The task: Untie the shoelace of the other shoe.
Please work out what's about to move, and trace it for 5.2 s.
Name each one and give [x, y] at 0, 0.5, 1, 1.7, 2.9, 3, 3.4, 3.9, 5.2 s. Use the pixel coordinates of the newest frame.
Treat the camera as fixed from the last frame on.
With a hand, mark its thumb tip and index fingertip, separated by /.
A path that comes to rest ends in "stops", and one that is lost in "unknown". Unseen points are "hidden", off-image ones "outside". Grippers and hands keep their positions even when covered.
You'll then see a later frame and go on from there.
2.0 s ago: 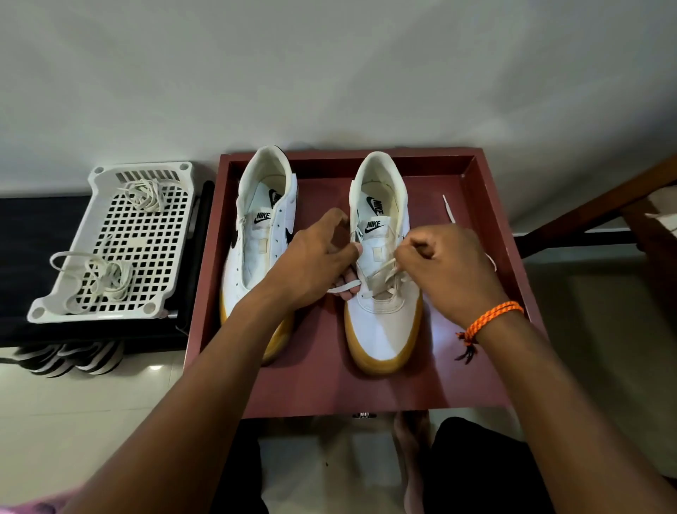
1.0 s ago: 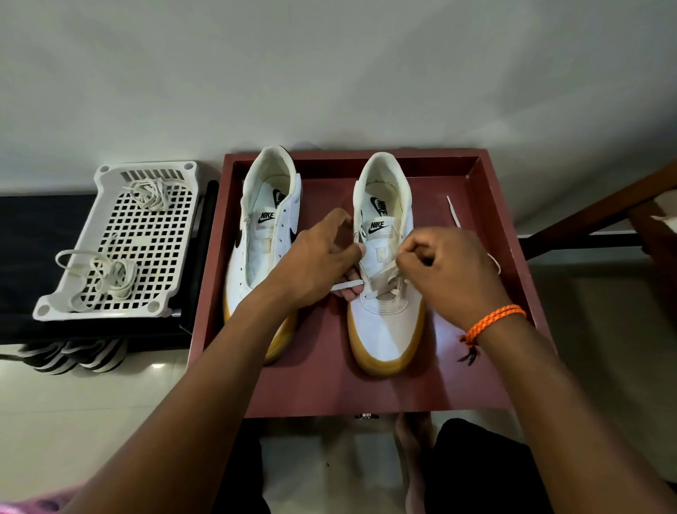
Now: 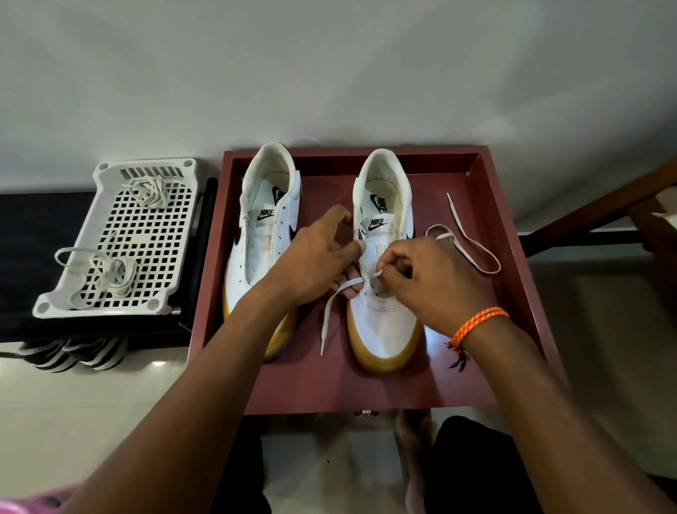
white flat shoelace: [378, 274] [375, 277] [434, 249] [400, 263] [381, 287] [380, 287] [387, 268] [390, 278] [379, 257]
left hand: [362, 241]/[357, 231] [362, 242]/[359, 232] [362, 242]/[360, 232] [396, 266]/[391, 268] [346, 244]/[335, 264] [347, 248]/[330, 274] [385, 253]/[392, 263] [383, 273]/[392, 280] [363, 226]/[366, 236]
right hand: [383, 267]/[377, 276] [381, 267]/[375, 277] [484, 204]/[481, 234] [399, 273]/[405, 265] [423, 241]/[414, 243] [412, 255]/[412, 244] [382, 304]/[390, 208] [383, 306]/[390, 210] [382, 285]/[394, 204]

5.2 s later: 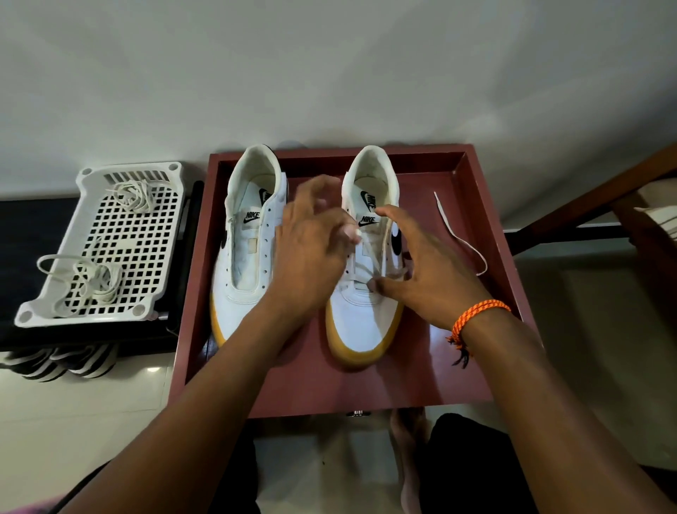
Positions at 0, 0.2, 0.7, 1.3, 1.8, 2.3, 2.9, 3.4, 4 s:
white Nike sneaker with gum sole: [368, 260] [369, 260] [367, 260] [368, 260] [366, 260] [367, 260] [366, 260] [366, 260] [354, 256]
white flat shoelace: [366, 258] [362, 261] [359, 251] [356, 246] [358, 255] [360, 260] [359, 261] [342, 272] [348, 274]
left hand: [349, 227]/[352, 237] [347, 235]/[360, 221] [344, 224]/[356, 221] [347, 226]/[355, 219] [355, 228]/[355, 230] [358, 234]/[360, 239] [353, 225]/[356, 241] [332, 210]/[339, 224] [320, 226]/[313, 228]
right hand: [370, 285]/[379, 204] [370, 284]/[380, 203] [371, 284]/[380, 205] [371, 289]/[378, 206] [370, 295]/[378, 206] [366, 302]/[376, 205] [366, 303]/[375, 206] [366, 301]/[376, 206] [374, 279]/[373, 248]

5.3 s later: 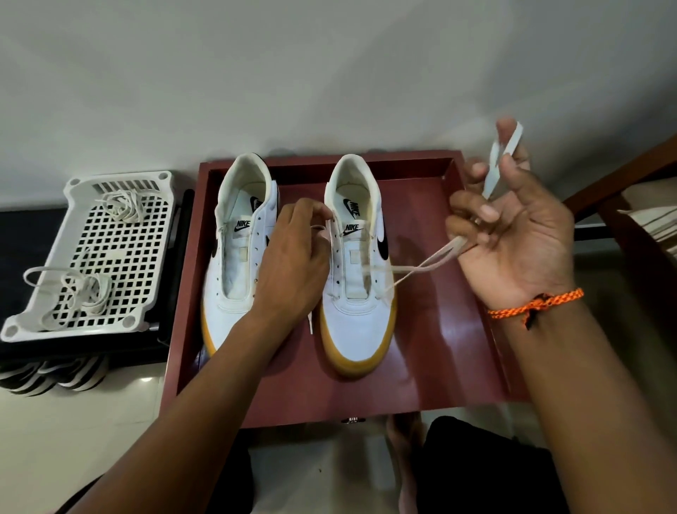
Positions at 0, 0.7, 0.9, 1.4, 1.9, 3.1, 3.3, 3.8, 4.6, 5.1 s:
white flat shoelace: [439, 258] [404, 306] [359, 285] [358, 287] [370, 278] [371, 278] [347, 267] [351, 265] [377, 279] [376, 278]
left hand: [315, 233]/[329, 217] [353, 270]/[356, 274] [363, 287]/[361, 282] [365, 277]/[341, 300] [369, 274]/[370, 273] [365, 276]/[364, 277] [328, 244]/[343, 238] [337, 247]/[347, 243] [364, 284]/[367, 283] [365, 284]/[366, 282]
right hand: [491, 160]/[494, 123] [377, 285]/[370, 217] [359, 331]/[349, 243] [362, 330]/[359, 258] [357, 322]/[366, 252] [358, 319]/[373, 252] stops

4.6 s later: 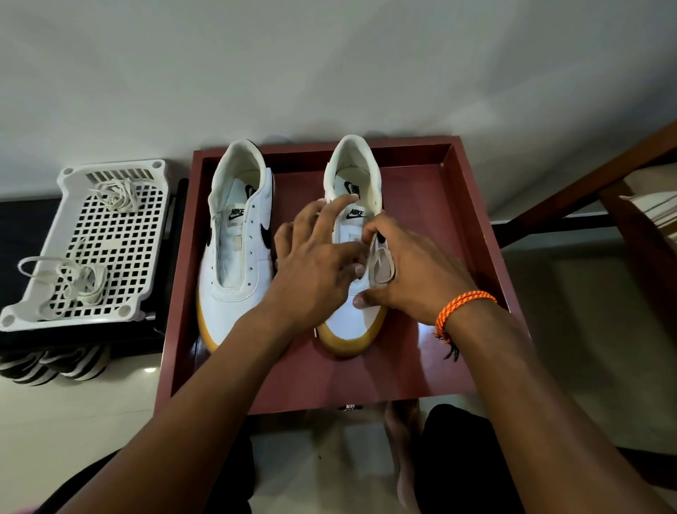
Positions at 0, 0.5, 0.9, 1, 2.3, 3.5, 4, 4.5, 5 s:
white flat shoelace: [372, 267] [371, 266] [360, 267] [366, 269] [322, 252] [322, 270] [317, 283] [327, 279] [347, 250]
left hand: [359, 272]/[362, 271] [360, 272]/[362, 270] [354, 258]/[360, 258] [360, 273]/[361, 271] [295, 192]/[313, 210] [308, 231]/[318, 248] [344, 227]/[317, 238] [323, 228]/[311, 239] [317, 231]/[306, 241]
right hand: [350, 306]/[367, 241] [353, 305]/[369, 244] [352, 305]/[368, 242] [352, 306]/[368, 245] [353, 307]/[370, 246] [355, 305]/[374, 249] [346, 292]/[366, 257] [338, 273]/[343, 284] [394, 218]/[401, 211]

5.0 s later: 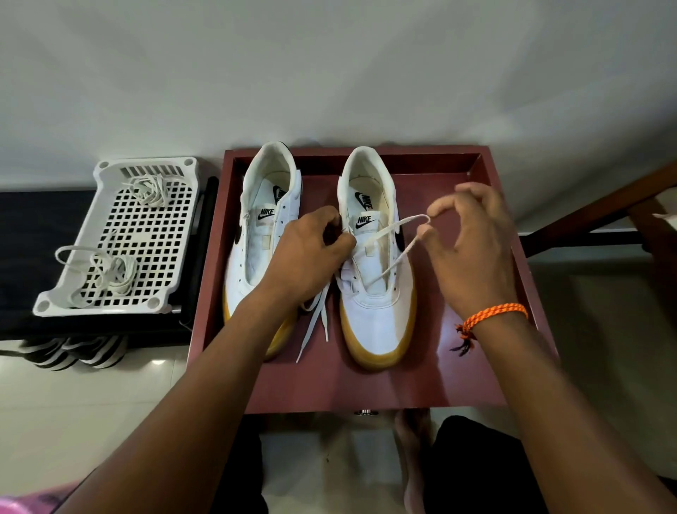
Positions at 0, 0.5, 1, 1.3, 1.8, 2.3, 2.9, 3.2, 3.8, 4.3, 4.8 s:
white flat shoelace: [376, 254] [361, 275] [360, 283] [373, 273] [372, 277] [369, 279] [364, 278] [371, 276] [369, 281] [374, 278] [375, 277]
right hand: [424, 225]/[432, 218] [374, 285]/[378, 291] [371, 286]/[374, 287] [406, 260]/[406, 265] [403, 273]/[413, 276] [394, 277]/[398, 281] [388, 277]/[400, 282] [403, 269]/[404, 267] [394, 275]/[397, 276] [415, 257]/[416, 260] [409, 262]/[412, 267]

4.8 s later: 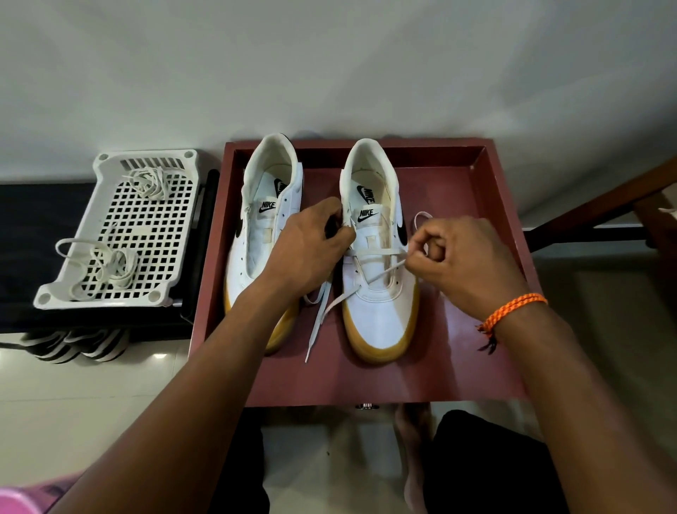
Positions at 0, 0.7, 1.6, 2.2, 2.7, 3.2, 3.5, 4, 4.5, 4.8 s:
white flat shoelace: [378, 270] [384, 266] [365, 267] [375, 250] [322, 252] [352, 260] [387, 228] [393, 219] [354, 236] [336, 227]
left hand: [346, 224]/[338, 232] [345, 225]/[339, 231] [344, 224]/[339, 231] [349, 227]/[337, 235] [316, 208]/[336, 234] [331, 202]/[353, 200] [391, 219]/[411, 209] [349, 217]/[365, 222] [351, 220]/[347, 222] [304, 234]/[325, 276]
right hand: [411, 256]/[415, 260] [421, 254]/[428, 261] [379, 275]/[388, 277] [432, 228]/[438, 231] [333, 248]/[323, 234] [376, 272]/[374, 264] [385, 241]/[390, 251] [482, 193]/[474, 200] [351, 220]/[359, 243] [358, 209]/[346, 204]

